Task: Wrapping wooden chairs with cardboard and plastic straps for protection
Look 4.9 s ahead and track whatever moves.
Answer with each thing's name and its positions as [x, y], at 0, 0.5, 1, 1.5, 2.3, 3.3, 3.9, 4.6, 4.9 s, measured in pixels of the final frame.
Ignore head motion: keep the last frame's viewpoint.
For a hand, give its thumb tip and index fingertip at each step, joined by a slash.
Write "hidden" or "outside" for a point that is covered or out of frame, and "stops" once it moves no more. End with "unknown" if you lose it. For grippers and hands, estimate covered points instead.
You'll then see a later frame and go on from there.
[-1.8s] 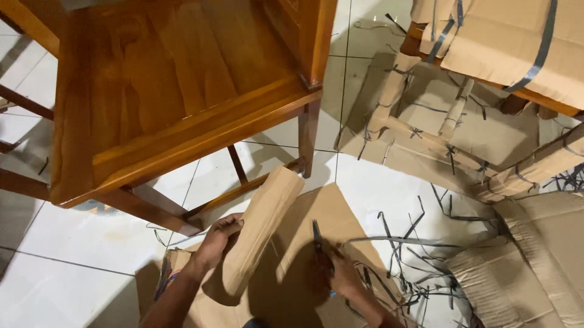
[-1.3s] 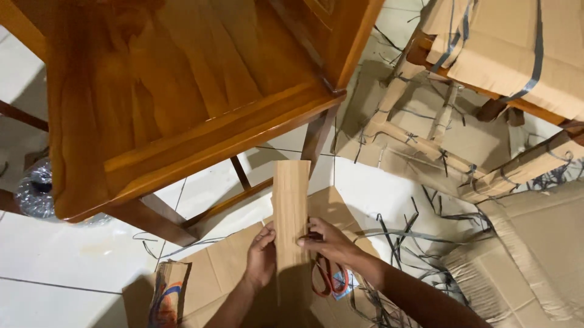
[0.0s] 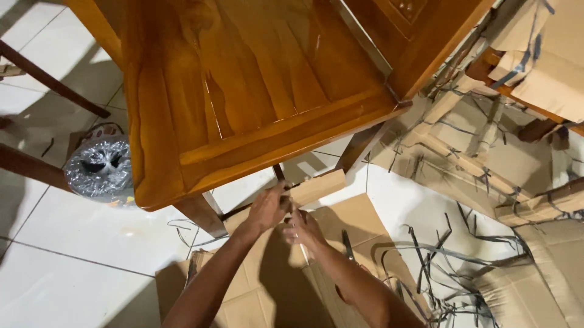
cardboard strip with printed white back: [292, 198] [280, 191] [284, 185] [279, 188] [280, 189] [286, 190] stops
red-handled scissors: [352, 262] [352, 262] [352, 262] [352, 262] [352, 262] [350, 265] [357, 258] [354, 260] [355, 242]
left hand: [286, 201]/[291, 188] [268, 204]/[268, 189] [268, 201]/[278, 181] [269, 209]/[269, 179] [265, 202]/[262, 187] [280, 192]/[272, 182] [283, 190]/[274, 183] [283, 188]/[276, 181] [281, 189]/[280, 183]
right hand: [295, 207]/[297, 213] [290, 182]/[286, 193] [290, 177]/[292, 189] [283, 182]/[293, 190] [285, 183]/[290, 196] [341, 281]/[349, 273] [370, 275]/[356, 259] [362, 288]/[346, 252] [360, 251]/[345, 238]

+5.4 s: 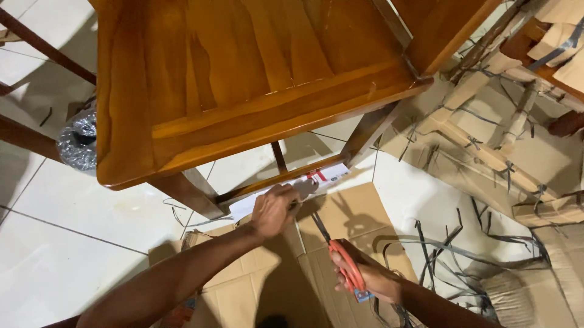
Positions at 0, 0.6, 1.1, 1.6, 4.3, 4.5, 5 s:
cardboard strip with printed white back: [294, 188] [305, 195] [316, 200] [318, 201] [321, 203] [319, 204] [307, 212]
red-handled scissors: [337, 251] [332, 250] [334, 254] [337, 259] [352, 260] [351, 262] [358, 283]
left hand: [293, 203]/[296, 199] [300, 225]/[314, 216] [303, 231]/[315, 222] [308, 233]/[319, 223] [313, 238]/[329, 230] [307, 236]/[328, 228] [297, 222]/[298, 214]
right hand: [337, 258]/[326, 251] [328, 250]/[318, 247] [325, 252]/[319, 258] [324, 256]/[325, 266] [338, 258]/[345, 276] [340, 259]/[345, 276] [357, 280]/[351, 275]

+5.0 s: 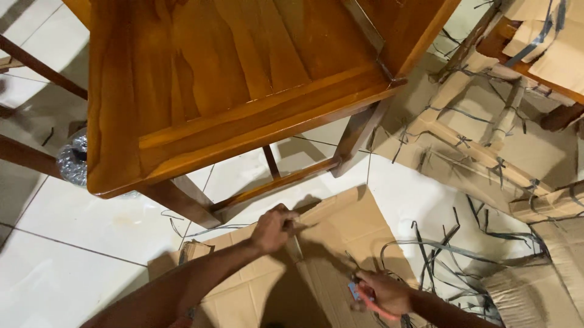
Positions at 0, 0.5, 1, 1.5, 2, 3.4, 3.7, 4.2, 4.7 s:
cardboard strip with printed white back: [306, 219] [281, 184] [279, 183] [277, 185] [280, 187] stops
left hand: [296, 229]/[297, 221] [264, 188]/[271, 168] [261, 179]/[263, 167] [275, 206]/[265, 178] [273, 204]/[270, 190] [270, 207]/[267, 196] [274, 193]/[269, 183] [271, 207]/[265, 200] [269, 198]/[265, 195]
right hand: [359, 285]/[352, 280] [350, 269]/[331, 249] [300, 196]/[292, 174] [298, 189]/[294, 176] [296, 188]/[289, 173] [298, 175]/[293, 172] stops

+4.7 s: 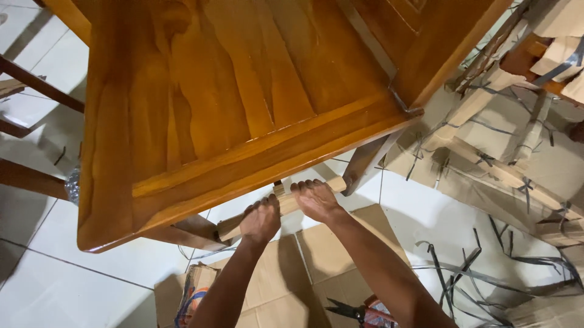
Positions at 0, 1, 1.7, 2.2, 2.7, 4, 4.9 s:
left hand: [274, 216]/[269, 213] [273, 212]/[270, 206] [280, 216]/[282, 188] [316, 206]/[313, 186] [317, 209]/[312, 199] [329, 188]/[312, 195] [331, 187]/[314, 195]
right hand: [300, 193]/[296, 189] [317, 195]/[312, 186] [317, 200]/[314, 193] [320, 183]/[319, 186] [432, 259]/[425, 240] [461, 291]/[455, 283] [455, 302]/[442, 282]

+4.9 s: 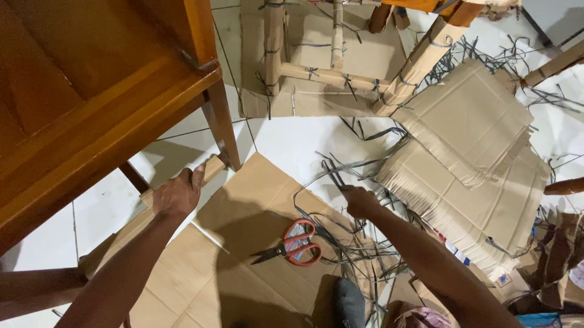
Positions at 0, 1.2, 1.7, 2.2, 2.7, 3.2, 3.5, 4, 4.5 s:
short black plastic strap: hidden [336, 177] [328, 166] [251, 178] [211, 185] [214, 188] [209, 183] [204, 182] [203, 184]
left hand: [199, 167]/[191, 183] [201, 167]/[191, 182] [200, 167]/[192, 179] [198, 171]/[199, 172] [196, 173]/[194, 178] [195, 172]/[197, 174] [195, 167]/[194, 172] [195, 169]/[189, 168] [191, 172]/[193, 175]
right hand: [352, 205]/[339, 195] [328, 194]/[330, 193] [331, 165]/[330, 160] [255, 180]/[253, 180] [214, 181]/[216, 182] [210, 182]/[213, 177] [216, 184]/[215, 185] [213, 182]/[208, 184] [210, 183]/[206, 184]

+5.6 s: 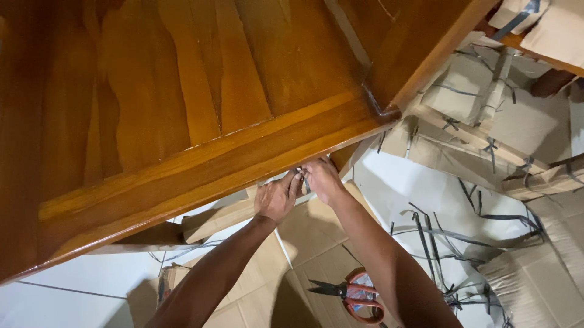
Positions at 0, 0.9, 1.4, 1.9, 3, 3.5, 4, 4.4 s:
short black plastic strap: [305, 182] [306, 186] [309, 186] [308, 187] [315, 194] [309, 189] [313, 194] [316, 188]
left hand: [296, 178]/[295, 181] [303, 188]/[301, 186] [300, 183]/[300, 180] [294, 180]/[295, 181] [308, 179]/[304, 186] [304, 187]/[304, 185] [315, 183]/[308, 191] [313, 186]/[312, 189]
right hand: [306, 163]/[305, 155] [293, 149]/[293, 148] [315, 196]/[316, 191] [307, 202]/[307, 202] [322, 208]/[319, 221] [316, 209]/[315, 213] [325, 206]/[324, 207] [312, 199]/[311, 192]

